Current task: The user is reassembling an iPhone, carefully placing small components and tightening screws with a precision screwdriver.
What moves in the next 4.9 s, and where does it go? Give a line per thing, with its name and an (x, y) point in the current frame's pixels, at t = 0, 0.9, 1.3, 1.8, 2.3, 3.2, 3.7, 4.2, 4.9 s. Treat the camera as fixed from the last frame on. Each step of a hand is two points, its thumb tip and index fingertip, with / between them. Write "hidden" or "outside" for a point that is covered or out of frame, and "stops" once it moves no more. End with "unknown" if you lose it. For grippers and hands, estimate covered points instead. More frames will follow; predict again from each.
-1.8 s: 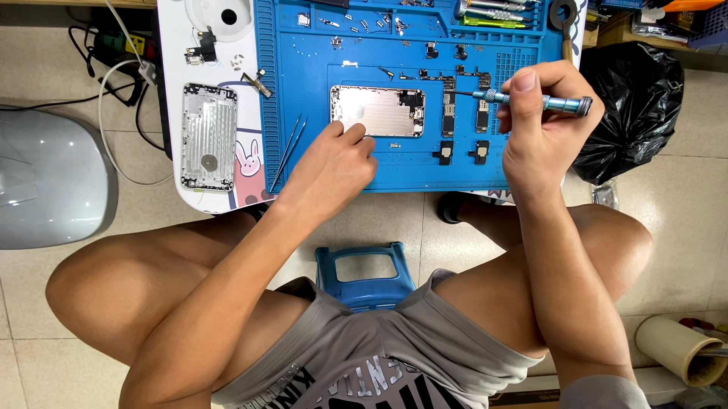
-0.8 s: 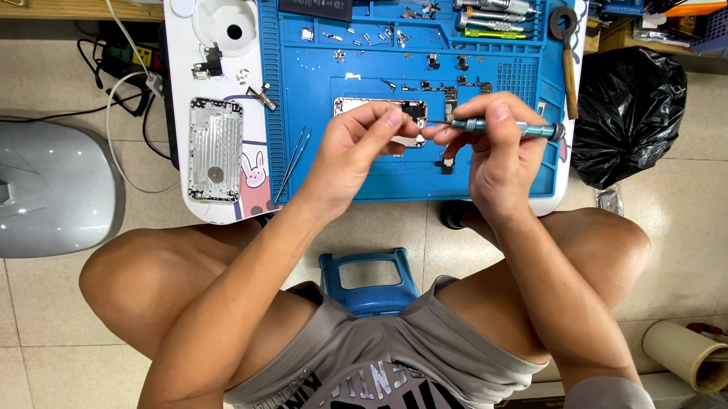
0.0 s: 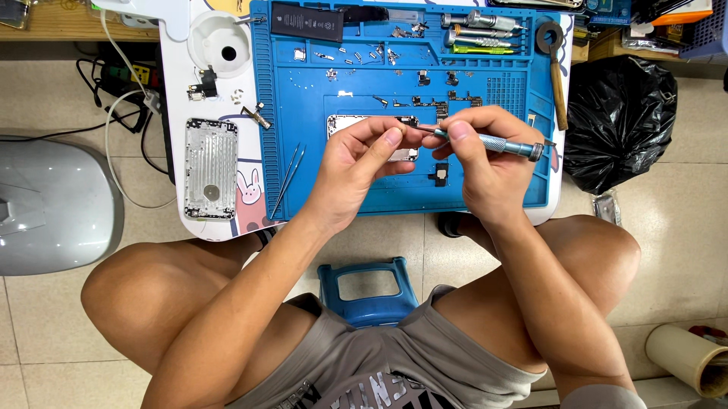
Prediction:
blue precision screwdriver: (478, 140) (471, 138) (473, 134) (486, 128) (459, 120) (443, 120) (442, 120) (439, 116) (432, 119)
left hand: (400, 131)/(409, 129) (404, 135)/(410, 131) (404, 132)/(410, 125) (413, 153)/(414, 133) (393, 161)/(400, 141) (391, 161)/(400, 142) (390, 162)/(398, 142) (390, 156)/(401, 139) (396, 156)/(401, 139)
right hand: (451, 123)/(443, 129) (434, 124)/(430, 124) (440, 120)/(433, 120) (458, 111)/(449, 119) (433, 108)/(439, 126) (428, 105)/(434, 123) (420, 106)/(431, 119) (415, 113)/(443, 98) (419, 112)/(424, 113)

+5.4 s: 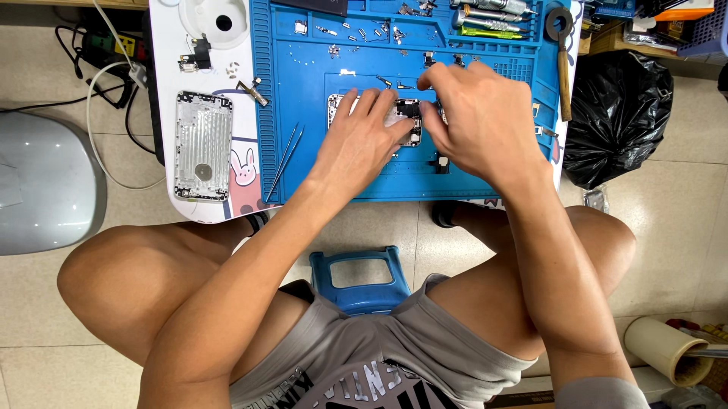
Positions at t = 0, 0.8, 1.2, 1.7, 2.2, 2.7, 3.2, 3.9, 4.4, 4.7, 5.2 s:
right hand: (425, 101)/(427, 84) (426, 109)/(433, 86) (422, 113)/(431, 93) (428, 110)/(440, 105) (422, 111)/(453, 109) (421, 107)/(440, 104) (434, 114)/(433, 92) (427, 111)/(441, 106) (422, 109)/(440, 107) (426, 106)/(438, 103) (430, 105)/(441, 101)

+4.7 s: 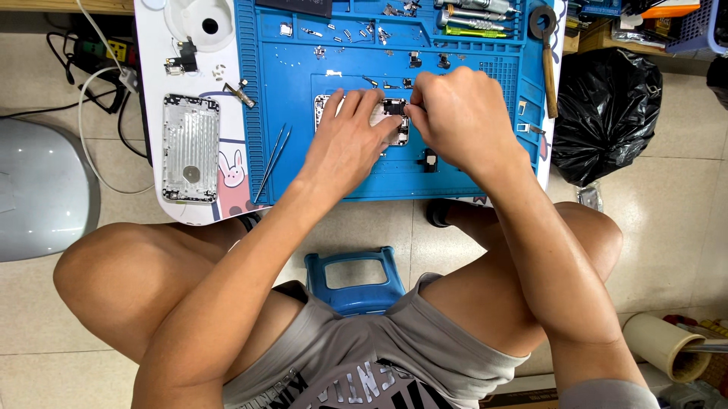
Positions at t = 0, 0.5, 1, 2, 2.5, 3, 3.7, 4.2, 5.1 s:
blue precision screwdriver: hidden (428, 107) (484, 98) (472, 106) (482, 105) (476, 111) (471, 115) (466, 115) (459, 116)
left hand: (383, 143)/(397, 117) (384, 143)/(400, 117) (382, 140)/(399, 116) (388, 137)/(398, 109) (338, 152)/(337, 165) (332, 169)/(336, 176) (330, 169)/(336, 178) (336, 172)/(337, 183) (368, 164)/(360, 167)
right hand: (414, 106)/(425, 103) (416, 105)/(427, 100) (474, 88)/(481, 83) (455, 97)/(459, 103) (501, 74)/(489, 97) (499, 77)/(485, 102) (494, 82)/(481, 104) (481, 83)/(473, 107) (478, 85)/(466, 105)

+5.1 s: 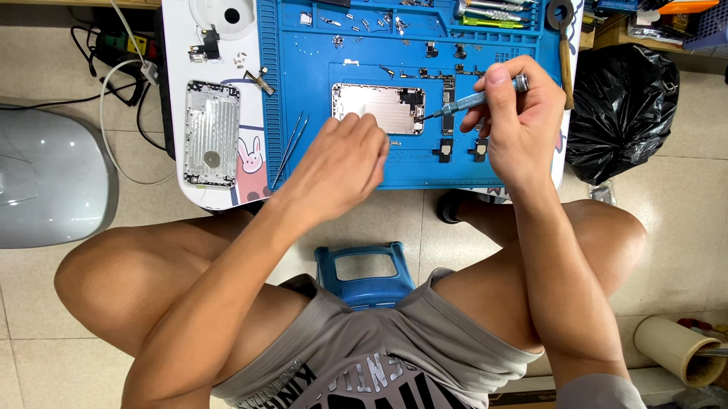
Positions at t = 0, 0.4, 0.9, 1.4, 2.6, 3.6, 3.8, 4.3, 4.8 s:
blue precision screwdriver: (475, 100) (501, 87) (497, 92) (493, 95) (468, 112) (481, 91) (480, 96) (453, 104) (451, 105)
left hand: (382, 150)/(374, 153) (388, 110)/(395, 129) (408, 103)/(422, 117) (411, 104)/(421, 110) (397, 98)/(410, 102) (396, 134)/(404, 119) (400, 138)/(412, 121) stops
right hand: (495, 68)/(482, 89) (549, 51)/(509, 79) (553, 66)/(507, 86) (544, 69)/(504, 90) (495, 108)/(480, 108) (493, 63)/(487, 88) (469, 70)/(468, 93) (447, 82)/(450, 101) (440, 86)/(443, 103)

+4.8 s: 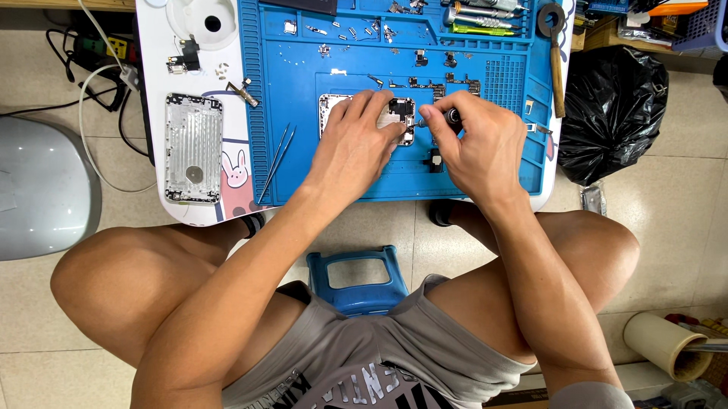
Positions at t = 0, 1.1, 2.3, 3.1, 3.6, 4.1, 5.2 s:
right hand: (430, 100)/(433, 116) (427, 119)/(427, 118) (432, 118)/(442, 115) (434, 121)/(436, 121) (420, 122)/(438, 117) (433, 118)/(435, 115) (433, 117)/(440, 112)

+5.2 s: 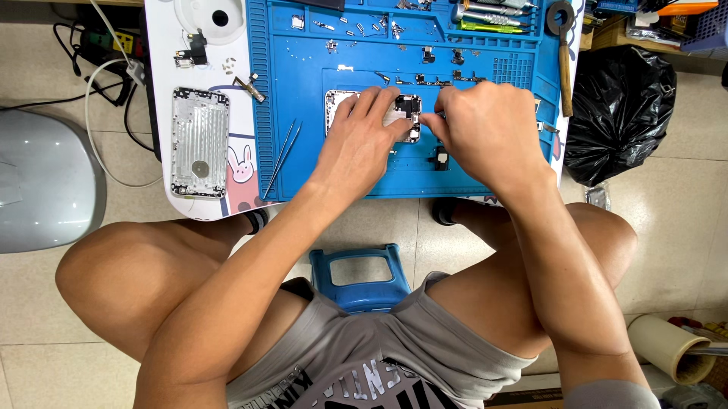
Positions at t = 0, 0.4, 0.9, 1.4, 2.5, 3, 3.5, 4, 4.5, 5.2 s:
blue precision screwdriver: hidden hidden (431, 114) hidden hidden (482, 106) (527, 107) (527, 114) (528, 116) (533, 118)
left hand: (387, 131)/(407, 130) (385, 129)/(406, 130) (381, 130)/(406, 130) (381, 129)/(407, 130) (388, 130)/(406, 122) (396, 135)/(410, 124) (403, 120)/(405, 125) (411, 117)/(410, 117) (393, 124)/(407, 118) (395, 123)/(406, 121)
right hand: (441, 113)/(447, 109) (442, 112)/(448, 108) (436, 119)/(436, 109) (441, 114)/(446, 112) (436, 108)/(441, 110) (465, 99)/(472, 97) (508, 94)/(518, 101) (510, 100)/(520, 106) stops

